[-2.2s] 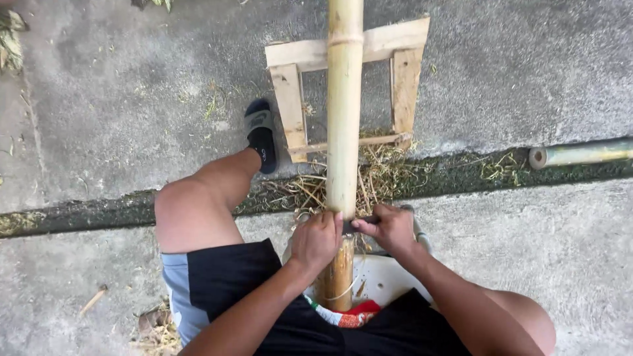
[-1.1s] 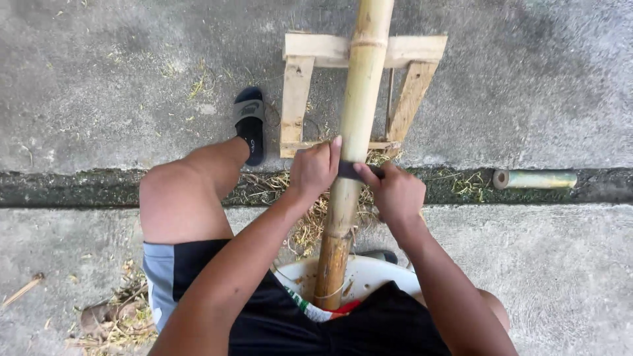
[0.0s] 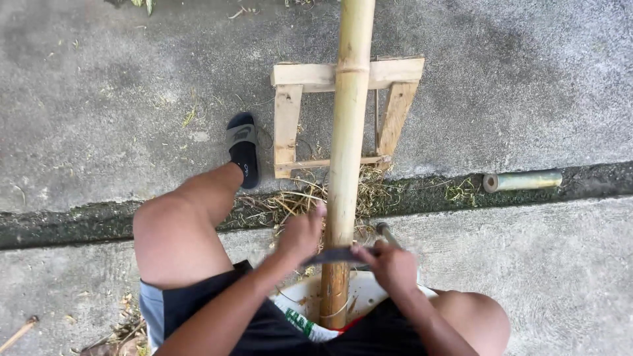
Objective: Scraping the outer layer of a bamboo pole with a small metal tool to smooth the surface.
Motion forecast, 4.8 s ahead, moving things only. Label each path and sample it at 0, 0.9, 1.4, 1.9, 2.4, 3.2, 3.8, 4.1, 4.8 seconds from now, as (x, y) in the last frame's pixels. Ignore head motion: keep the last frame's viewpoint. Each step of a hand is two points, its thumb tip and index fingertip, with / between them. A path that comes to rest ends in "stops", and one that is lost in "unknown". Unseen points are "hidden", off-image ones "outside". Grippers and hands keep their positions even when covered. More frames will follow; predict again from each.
long bamboo pole: (347, 138) (325, 79) (325, 42) (318, 62) (327, 50) (330, 84) (315, 90) (301, 118) (310, 134)
curved knife with wooden handle: (354, 254) (412, 210) (416, 201) (419, 202) (427, 204) (439, 222) (411, 194) (400, 198) (404, 202)
folded printed feed sack: (318, 329) (318, 329) (318, 329) (318, 329) (318, 329) (318, 329) (329, 275) (321, 300) (355, 311)
left hand: (318, 207)/(317, 238) (334, 229)/(320, 209) (334, 107)/(309, 102) (335, 196)/(308, 178) (336, 192)/(311, 175) (333, 217)/(305, 212) (317, 262)/(308, 238) (311, 299)/(292, 273) (338, 277)/(322, 276)
right hand: (355, 253)/(375, 260) (428, 184)/(414, 203) (428, 179)/(416, 197) (437, 173)/(424, 194) (446, 172)/(430, 194) (457, 194)/(439, 218) (424, 166)/(413, 189) (414, 171)/(402, 192) (415, 182)/(403, 203)

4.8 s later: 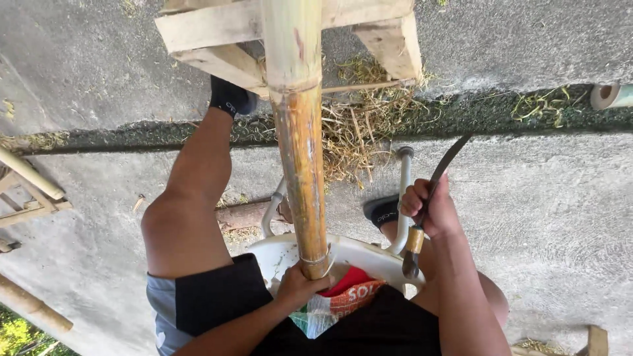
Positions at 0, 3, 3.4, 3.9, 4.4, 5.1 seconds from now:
long bamboo pole: (296, 99) (295, 128) (293, 138) (309, 122) (323, 111) (333, 74)
curved knife with wooden handle: (427, 198) (578, 309) (529, 251) (532, 261) (495, 252) (496, 235)
left hand: (332, 282)/(322, 266) (323, 243)/(306, 218) (324, 228)/(304, 211) (334, 243)/(293, 220) (343, 244)/(302, 224) (332, 228)/(328, 192)
right hand: (449, 169)/(427, 198) (609, 330)/(559, 335) (579, 244)/(515, 253) (579, 260)/(515, 266) (541, 241)/(489, 253) (536, 225)/(485, 245)

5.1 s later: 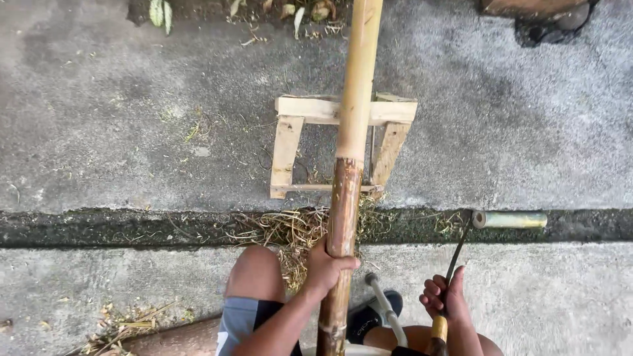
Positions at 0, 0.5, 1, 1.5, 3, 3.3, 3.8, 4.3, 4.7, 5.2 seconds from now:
long bamboo pole: (347, 178) (332, 176) (331, 176) (334, 182) (356, 190) stops
curved knife with wooden handle: (449, 279) (448, 285) (439, 298) (455, 297) (370, 164) (367, 154) (364, 153) (365, 153) (366, 165) (364, 194)
left hand: (358, 263)/(351, 241) (356, 243)/(338, 223) (349, 223)/(334, 223) (352, 222)/(313, 193) (353, 147)/(343, 159) (346, 134)/(335, 153) (340, 134)/(335, 156) (343, 135)/(335, 163) (342, 146)/(335, 175) (341, 176)/(333, 203)
right hand: (467, 267)/(445, 289) (466, 263)/(444, 287) (457, 272)/(436, 286) (472, 289)/(453, 299) (360, 151)/(385, 166) (352, 145)/(377, 156) (350, 144)/(374, 150) (352, 147)/(376, 153) (352, 151)/(380, 158) (351, 188)/(378, 198)

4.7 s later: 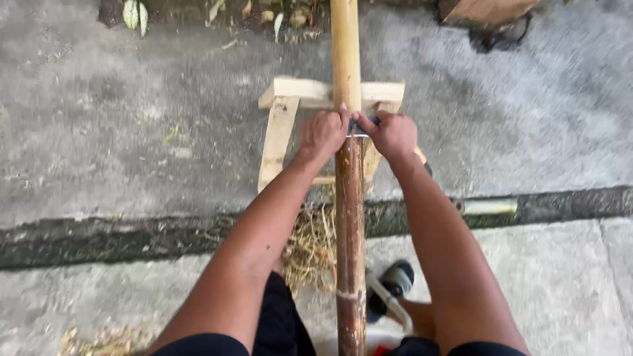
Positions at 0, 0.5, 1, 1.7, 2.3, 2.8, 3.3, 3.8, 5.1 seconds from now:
curved knife with wooden handle: (368, 129) (364, 158) (383, 207) (377, 277) (377, 300) (372, 239) (365, 139) (364, 124) (366, 183)
left hand: (346, 108)/(336, 138) (343, 138)/(332, 167) (363, 185)/(352, 214) (359, 264)/(348, 290) (359, 289)/(359, 295) (357, 221)/(344, 247) (348, 114)/(334, 144) (345, 102)/(336, 131) (344, 166)/(335, 196)
right hand: (356, 112)/(380, 124) (354, 149)/(377, 163) (373, 202)/(396, 212) (364, 270)/(390, 275) (364, 292)/(392, 296) (369, 226)/(384, 241) (373, 120)/(374, 137) (374, 101)/(374, 117) (376, 161)/(376, 176)

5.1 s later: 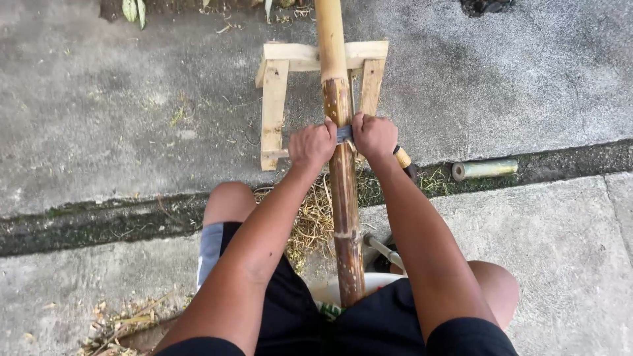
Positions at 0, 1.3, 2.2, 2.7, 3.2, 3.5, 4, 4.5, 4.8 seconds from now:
curved knife with wooden handle: (352, 134) (361, 224) (367, 133) (354, 98) (353, 90) (350, 90) (349, 93) stops
left hand: (330, 120)/(324, 150) (341, 208)/(334, 238) (341, 115)/(345, 142) (326, 78)/(334, 107) (333, 67)/(329, 96) (332, 67)/(324, 100) (329, 74)/(323, 106) (328, 73)/(320, 105) (328, 69)/(319, 100)
right hand: (359, 112)/(362, 128) (372, 202)/(375, 222) (382, 109)/(390, 128) (366, 76)/(372, 90) (362, 68)/(366, 85) (361, 68)/(363, 89) (358, 72)/(362, 90) (357, 74)/(359, 96) (358, 72)/(358, 94)

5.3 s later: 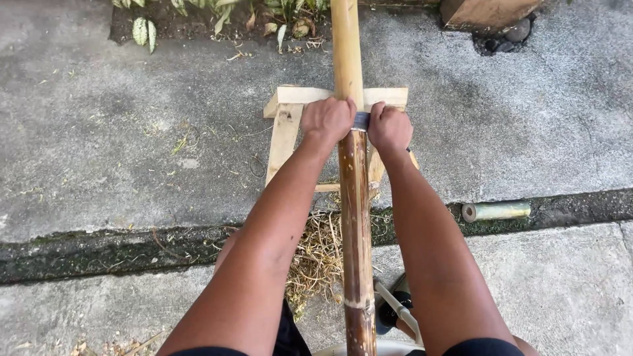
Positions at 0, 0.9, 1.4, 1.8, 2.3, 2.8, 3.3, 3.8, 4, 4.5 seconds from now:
curved knife with wooden handle: (366, 122) (369, 134) (368, 137) (366, 155) (364, 188) (367, 235) (370, 285) (372, 291) (370, 294) (368, 174)
left hand: (350, 97)/(339, 126) (353, 111)/(339, 141) (351, 118)/(337, 149) (348, 136)/(335, 168) (345, 169)/(333, 199) (351, 219)/(336, 238) (357, 269)/(343, 294) (360, 275)/(342, 296) (357, 276)/(340, 298) (356, 152)/(337, 178)
right hand: (381, 100)/(379, 120) (384, 110)/(382, 130) (383, 117)/(380, 139) (380, 136)/(377, 153) (379, 168)/(375, 184) (382, 215)/(379, 231) (385, 263)/(383, 279) (386, 268)/(384, 285) (386, 268)/(384, 285) (384, 155)/(380, 172)

